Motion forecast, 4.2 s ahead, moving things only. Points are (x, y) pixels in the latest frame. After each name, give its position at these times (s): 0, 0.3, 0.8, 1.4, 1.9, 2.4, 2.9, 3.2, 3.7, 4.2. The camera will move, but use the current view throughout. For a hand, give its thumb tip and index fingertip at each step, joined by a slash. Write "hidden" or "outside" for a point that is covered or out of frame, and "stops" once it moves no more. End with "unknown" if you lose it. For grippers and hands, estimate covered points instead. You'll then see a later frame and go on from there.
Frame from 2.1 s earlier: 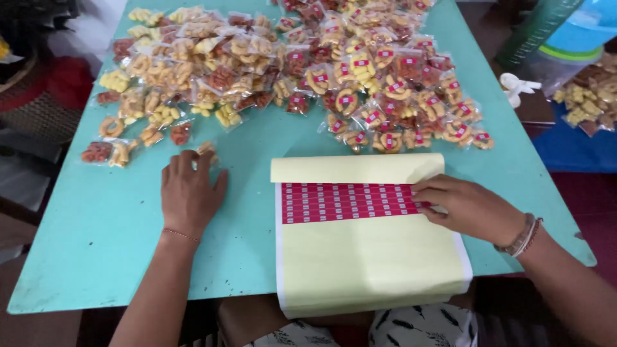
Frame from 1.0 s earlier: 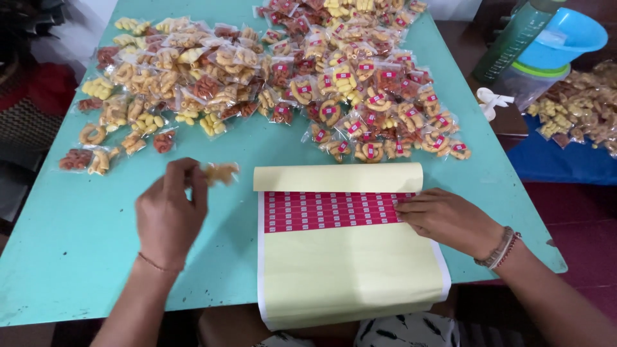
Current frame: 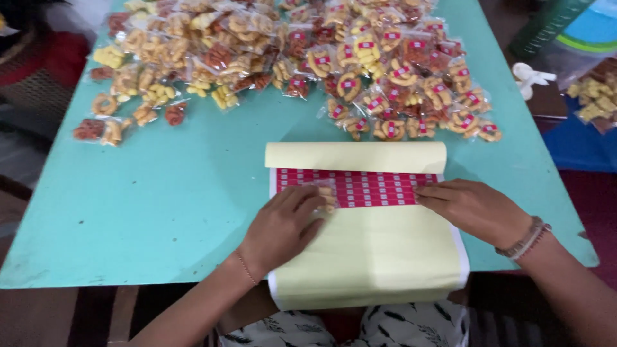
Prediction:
left hand: (321, 219)/(326, 202) (316, 216)/(323, 202) (317, 217)/(323, 201) (313, 216)/(319, 200) (312, 215)/(318, 198) (313, 216)/(318, 199) (312, 216)/(318, 199) (310, 217)/(319, 198) (316, 233)/(323, 195) (410, 206)/(408, 196)
right hand: (448, 212)/(415, 197) (448, 211)/(422, 197) (438, 210)/(422, 197) (435, 205)/(424, 197) (438, 206)/(423, 200) (435, 207)/(421, 199) (433, 203)/(419, 195) (450, 203)/(420, 195) (439, 201)/(421, 197) (439, 192)/(426, 193)

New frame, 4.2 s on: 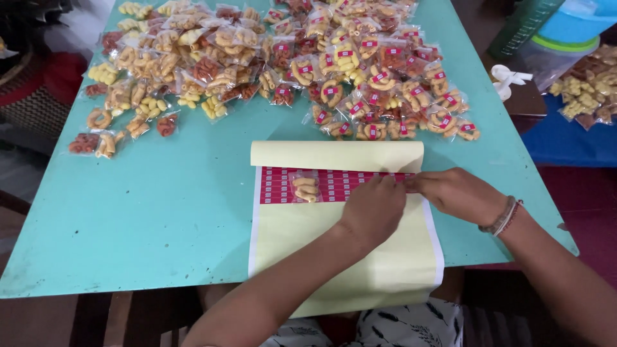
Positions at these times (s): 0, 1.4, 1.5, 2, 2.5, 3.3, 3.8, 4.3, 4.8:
left hand: (393, 204)/(391, 195) (390, 201)/(389, 196) (390, 201)/(388, 196) (398, 203)/(400, 200) (400, 193)/(399, 199) (400, 204)/(393, 193) (403, 194)/(404, 199) (397, 192)/(398, 201) (375, 197)/(372, 192)
right hand: (421, 189)/(408, 191) (431, 184)/(408, 176) (431, 186)/(408, 178) (429, 186)/(407, 180) (428, 184)/(406, 177) (430, 184)/(406, 179) (428, 184)/(407, 178) (430, 183)/(408, 178) (414, 202)/(406, 199)

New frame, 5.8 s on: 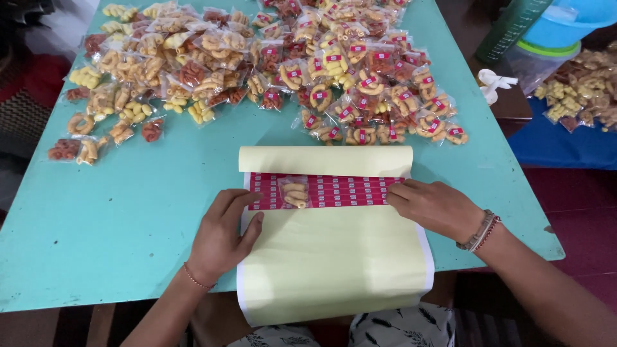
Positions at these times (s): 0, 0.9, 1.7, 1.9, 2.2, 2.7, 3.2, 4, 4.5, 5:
clear packet of tan tube snacks: (295, 194) (312, 203) (337, 223) (337, 223) (337, 224) (335, 226) (337, 226) (335, 223) (334, 227) (335, 230)
yellow backing sheet of pink labels: (333, 227) (333, 226) (345, 233) stops
small pink label sticker: hidden (382, 195) (338, 221) (335, 221) (335, 221) (333, 224) (333, 225) (332, 222) (332, 225) (333, 228)
left hand: (259, 211)/(259, 195) (300, 238)/(306, 209) (320, 268)/(333, 230) (320, 270)/(334, 229) (319, 270)/(333, 231) (319, 269)/(332, 232) (319, 266)/(333, 231) (318, 267)/(329, 229) (318, 267)/(327, 225) (321, 264)/(327, 231)
right hand: (402, 199)/(399, 202) (391, 198)/(403, 198) (352, 227)/(353, 218) (350, 225)/(352, 220) (347, 227)/(352, 220) (349, 226)/(347, 223) (350, 225)/(346, 224) (353, 227)/(349, 222) (349, 252)/(346, 231) (351, 252)/(347, 234)

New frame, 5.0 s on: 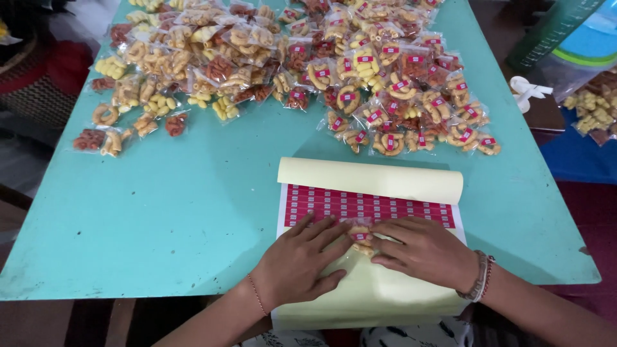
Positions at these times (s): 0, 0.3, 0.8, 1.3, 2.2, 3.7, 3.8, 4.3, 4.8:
clear packet of tan tube snacks: (362, 238) (360, 239) (359, 237) (383, 153) (389, 47) stops
clear packet of red-brown snacks: (175, 124) (175, 124) (175, 124) (180, 130) (224, 153) (339, 225) stops
small pink label sticker: (361, 236) (359, 237) (358, 235) (370, 164) (389, 42) stops
left hand: (346, 272)/(352, 238) (344, 281)/(349, 238) (212, 159)/(196, 133) (212, 160)/(191, 139) (221, 162)/(228, 149) (324, 248)/(335, 221) stops
right hand: (375, 261)/(371, 242) (373, 262)/(376, 247) (373, 258)/(356, 228) (392, 176)/(377, 146) (405, 212)/(398, 207) (435, 235)/(421, 229) (434, 235)/(421, 229) (432, 231)/(421, 228) (442, 234)/(418, 229)

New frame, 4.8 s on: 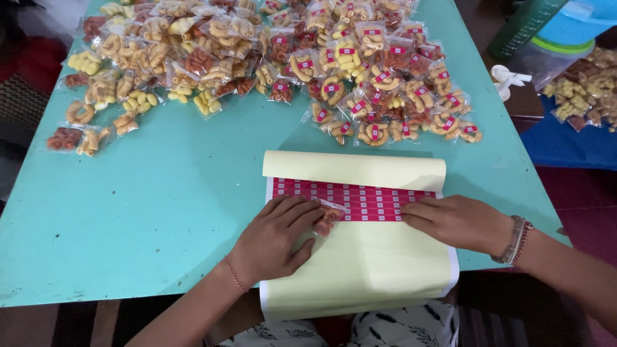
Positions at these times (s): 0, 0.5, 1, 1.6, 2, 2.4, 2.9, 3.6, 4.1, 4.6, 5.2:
small pink label sticker: hidden (403, 209) (359, 215) (336, 220) stops
left hand: (311, 240)/(323, 213) (314, 241)/(321, 216) (325, 243)/(330, 219) (328, 244)/(325, 212) (326, 244)/(331, 217) (325, 243)/(330, 224) (327, 242)/(329, 227) (327, 242)/(326, 228) (327, 243)/(327, 228) (329, 243)/(325, 229) (326, 243)/(311, 239)
right hand: (429, 222)/(406, 218) (413, 215)/(415, 216) (366, 214)/(371, 220) (351, 220)/(347, 216) (349, 216)/(349, 218) (349, 215)/(346, 217) (354, 234)/(339, 216) (351, 245)/(341, 221) (355, 249)/(349, 221) (348, 239)/(349, 221) (349, 235)/(342, 223)

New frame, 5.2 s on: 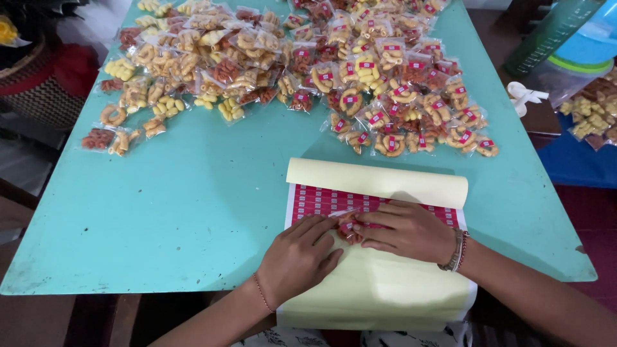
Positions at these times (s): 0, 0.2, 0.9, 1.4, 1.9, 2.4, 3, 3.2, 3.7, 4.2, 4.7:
clear packet of red-brown snacks: (349, 227) (350, 227) (348, 227) (352, 220) (383, 215) (428, 25) hidden hidden hidden hidden hidden
clear packet of tan tube snacks: (121, 142) (121, 142) (121, 142) (121, 142) (121, 142) (121, 142) (121, 142) (127, 138) (131, 147) (329, 198) (350, 233)
small pink label sticker: (349, 227) (350, 226) (349, 225) (367, 218) (385, 210) (431, 22) hidden hidden hidden hidden hidden
left hand: (341, 249)/(327, 245) (341, 249)/(327, 245) (341, 248)/(329, 245) (338, 248)/(329, 242) (334, 265)/(330, 241) (336, 260)/(325, 234) (156, 152)/(137, 134) (142, 159)/(137, 147) (125, 156)/(120, 149) (310, 209)/(325, 199) (336, 250)/(344, 242)
right hand: (363, 243)/(357, 230) (362, 245)/(362, 234) (353, 244)/(360, 230) (355, 245)/(346, 216) (381, 236)/(369, 210) (422, 40)/(427, 13) (434, 44)/(429, 6) (414, 152)/(409, 143) (409, 227)/(400, 215) (409, 226)/(403, 217) (413, 224)/(400, 212)

